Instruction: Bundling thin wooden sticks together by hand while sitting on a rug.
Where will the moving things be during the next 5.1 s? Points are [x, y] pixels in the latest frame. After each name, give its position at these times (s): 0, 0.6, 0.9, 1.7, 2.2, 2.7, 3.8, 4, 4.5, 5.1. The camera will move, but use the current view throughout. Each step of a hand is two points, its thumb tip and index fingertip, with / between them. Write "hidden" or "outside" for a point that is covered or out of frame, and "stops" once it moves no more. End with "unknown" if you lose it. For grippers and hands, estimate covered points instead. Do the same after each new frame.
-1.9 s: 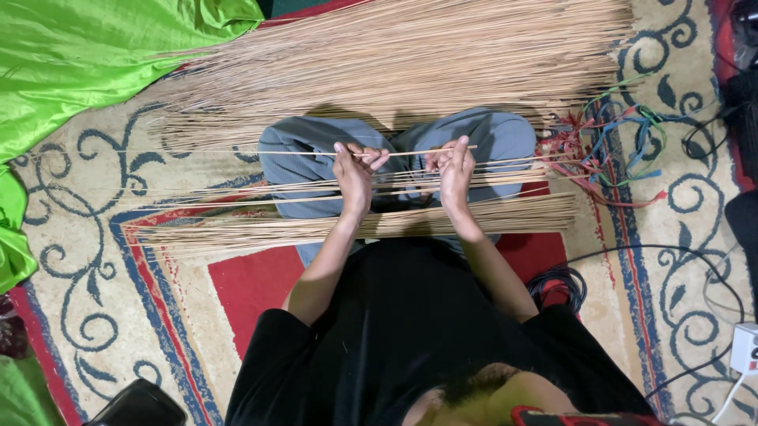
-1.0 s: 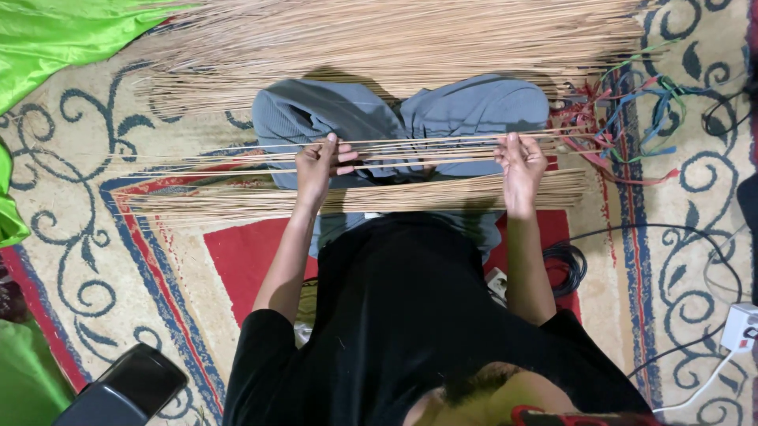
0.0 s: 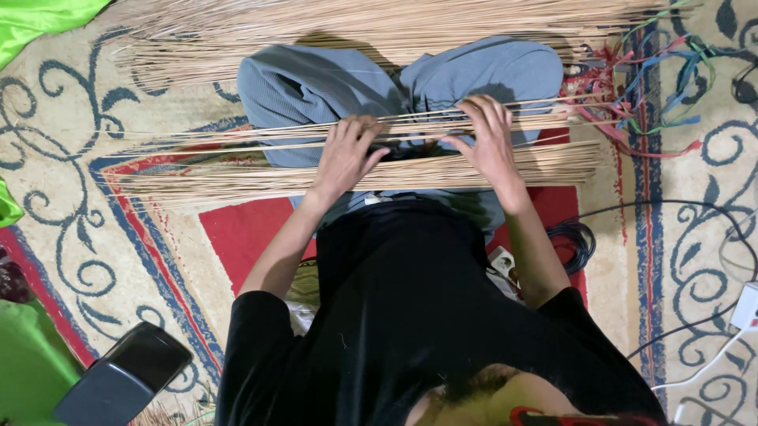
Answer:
bundle of thin wooden sticks: [373, 176] [364, 170] [364, 174] [347, 139] [311, 111] [288, 114] [286, 112] [285, 110] [273, 111] [264, 114]
left hand: [390, 147]/[384, 124] [378, 152]/[376, 149] [391, 187]/[388, 154] [369, 152]/[364, 129] [353, 117]/[350, 97] [334, 102]/[335, 104] [339, 110]/[335, 102] [339, 106]/[335, 101] [329, 101]/[334, 104] [328, 96]/[335, 97]
right hand: [442, 138]/[457, 103] [443, 149]/[440, 144] [434, 165]/[430, 152] [447, 130]/[446, 123] [452, 103]/[451, 88] [528, 72]/[525, 63] [582, 53]/[533, 25] [545, 58]/[498, 42] [500, 77]/[495, 50] [461, 86]/[469, 73]

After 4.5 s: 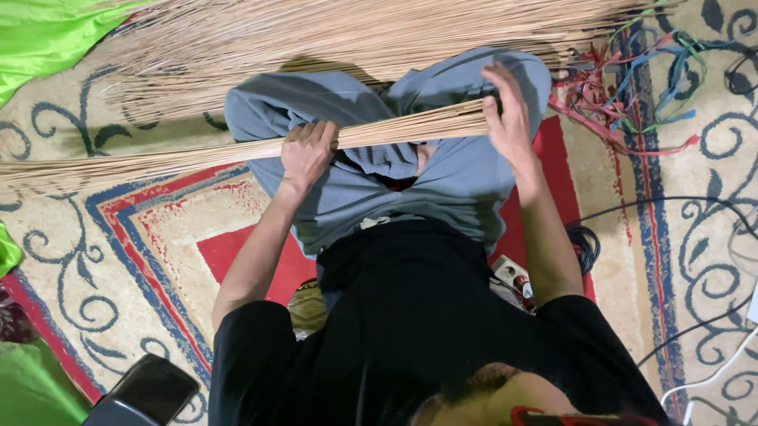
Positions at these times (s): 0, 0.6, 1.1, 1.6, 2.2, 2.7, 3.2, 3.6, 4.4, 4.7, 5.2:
bundle of thin wooden sticks: [267, 149] [257, 151] [257, 151] [258, 152] [257, 152] [257, 151] [272, 142] [258, 123] stops
left hand: [322, 131]/[327, 134] [320, 126]/[327, 126] [320, 127]/[327, 126] [319, 129]/[326, 126] [321, 126]/[328, 127] [318, 131]/[326, 126] [325, 127]/[331, 119] [332, 105]/[334, 100] [337, 115]/[328, 106] [335, 94]/[328, 108] [335, 99]/[328, 109]
right hand: [489, 99]/[482, 72] [452, 108]/[459, 96] [452, 110]/[453, 102] [475, 98]/[475, 91] [455, 103]/[455, 98] [487, 80]/[486, 75] [470, 91]/[470, 85] [473, 99]/[476, 91] [462, 95]/[471, 87] [463, 90]/[466, 83] [467, 90]/[468, 91]

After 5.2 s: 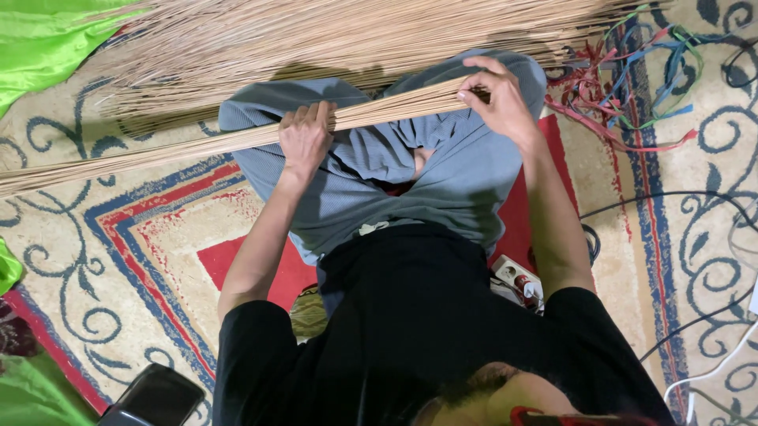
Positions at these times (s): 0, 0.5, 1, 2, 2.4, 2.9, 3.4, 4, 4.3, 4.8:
bundle of thin wooden sticks: [249, 138] [255, 138] [254, 139] [255, 142] [254, 143] [256, 141] [264, 138] [278, 135] [270, 140] [268, 139]
left hand: [329, 106]/[322, 117] [336, 135]/[321, 111] [369, 139]/[351, 94] [357, 145]/[360, 106] [354, 148]/[359, 108] [349, 149]/[353, 101] [340, 132]/[331, 105] [333, 129]/[327, 108] [338, 134]/[328, 112] [338, 130]/[325, 117]
right hand: [460, 94]/[462, 94] [494, 83]/[484, 77] [444, 103]/[442, 82] [450, 92]/[452, 85] [442, 88]/[444, 79] [477, 72]/[475, 67] [513, 54]/[486, 54] [545, 51]/[483, 32] [557, 48]/[492, 24] [526, 59]/[459, 42]

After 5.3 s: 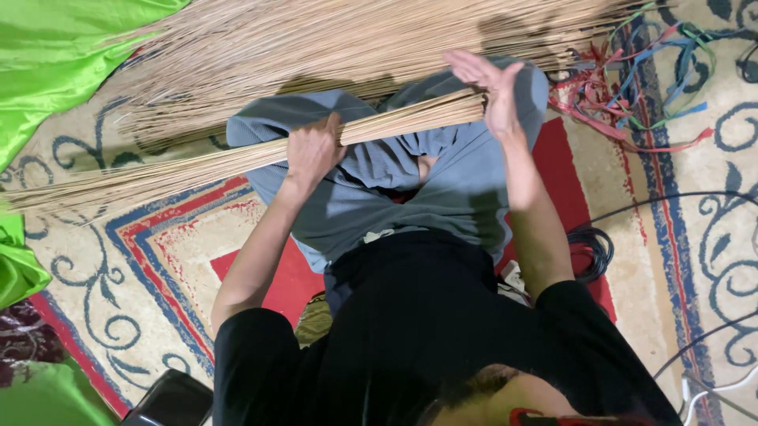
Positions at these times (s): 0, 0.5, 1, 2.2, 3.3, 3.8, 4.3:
bundle of thin wooden sticks: [267, 154] [263, 157] [290, 153] [294, 163] [282, 169] [265, 179] [263, 185]
left hand: [346, 142]/[330, 129] [354, 147]/[339, 125] [374, 147]/[349, 137] [375, 141]/[357, 159] [380, 138]/[345, 145] [372, 145]/[360, 134] [368, 160]/[362, 152]
right hand: [519, 67]/[453, 52] [491, 79]/[431, 71] [525, 68]/[473, 27] [460, 92]/[469, 75] [509, 52]/[488, 45] [450, 68]/[446, 54] [428, 88]/[421, 87]

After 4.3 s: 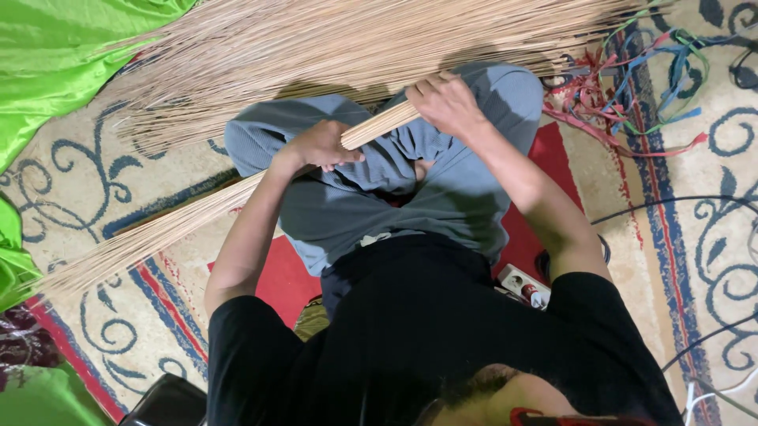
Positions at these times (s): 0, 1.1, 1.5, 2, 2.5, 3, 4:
bundle of thin wooden sticks: [258, 187] [272, 190] [280, 189] [303, 196] [277, 236] [264, 224] [344, 145]
left hand: [363, 161]/[357, 153] [399, 143]/[391, 132] [400, 144]/[393, 130] [420, 163]/[413, 156] [447, 184]/[422, 170] [441, 179]/[432, 172] [463, 120]/[441, 117]
right hand: [422, 90]/[414, 89] [422, 137]/[426, 100] [481, 74]/[432, 66] [482, 102]/[445, 78] [487, 115]/[477, 84] [473, 110]/[471, 119] [527, 51]/[478, 26]

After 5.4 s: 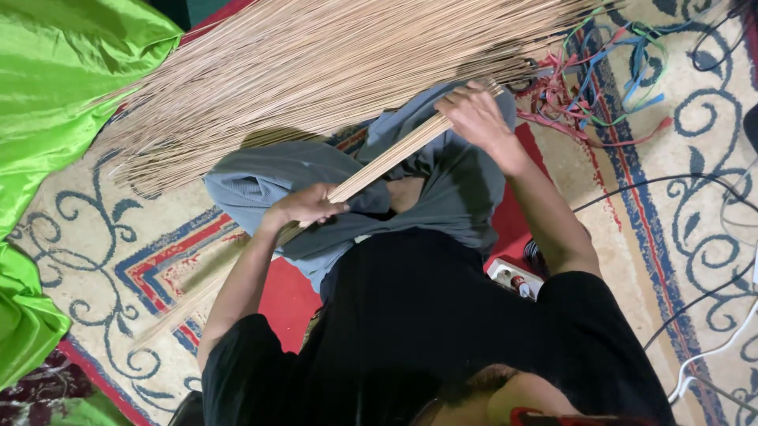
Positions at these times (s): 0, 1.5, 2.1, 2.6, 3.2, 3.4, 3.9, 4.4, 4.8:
bundle of thin wooden sticks: [326, 205] [314, 215] [331, 196] [334, 185] [421, 128] [455, 112] [472, 93] [456, 111] [412, 147]
green tying strip: [578, 26] [578, 26] [578, 26] [578, 26] [578, 38] [578, 42] [603, 29] [586, 11] [460, 64]
left hand: [347, 208]/[342, 209] [421, 147]/[411, 138] [420, 145]/[406, 135] [425, 139]/[405, 126] [497, 92]/[480, 96] [520, 77]/[504, 80] [546, 59]/[505, 41] [543, 74]/[534, 68] [488, 58]/[481, 91]
right hand: [449, 118]/[448, 115] [435, 145]/[426, 85] [496, 45]/[434, 54] [565, 34]/[562, 37] [569, 40]/[572, 48] [575, 52]/[569, 55] [585, 50]/[580, 54] [573, 65]/[564, 65] [498, 98]/[495, 103]

